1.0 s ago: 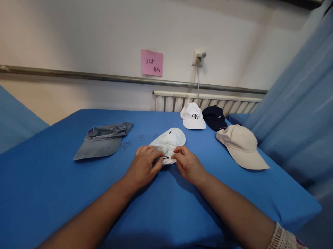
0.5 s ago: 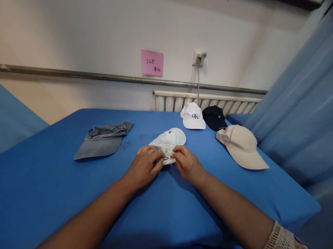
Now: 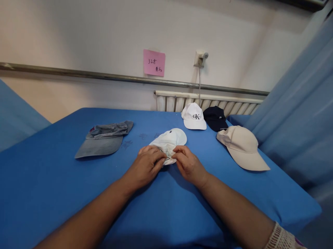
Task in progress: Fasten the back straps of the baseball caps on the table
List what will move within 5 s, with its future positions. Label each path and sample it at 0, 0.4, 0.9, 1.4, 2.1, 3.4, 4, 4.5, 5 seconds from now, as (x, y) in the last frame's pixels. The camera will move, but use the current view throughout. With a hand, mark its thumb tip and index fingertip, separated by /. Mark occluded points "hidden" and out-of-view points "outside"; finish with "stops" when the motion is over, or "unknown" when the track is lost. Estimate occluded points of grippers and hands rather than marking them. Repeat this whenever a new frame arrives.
left hand: (165, 159)/(167, 161) (163, 157)/(167, 158) (163, 158)/(164, 161) (165, 160)/(166, 162) (166, 161)/(168, 161) (166, 161)/(167, 157) (165, 160)/(168, 157) (165, 157)/(168, 154) (163, 161)/(165, 159)

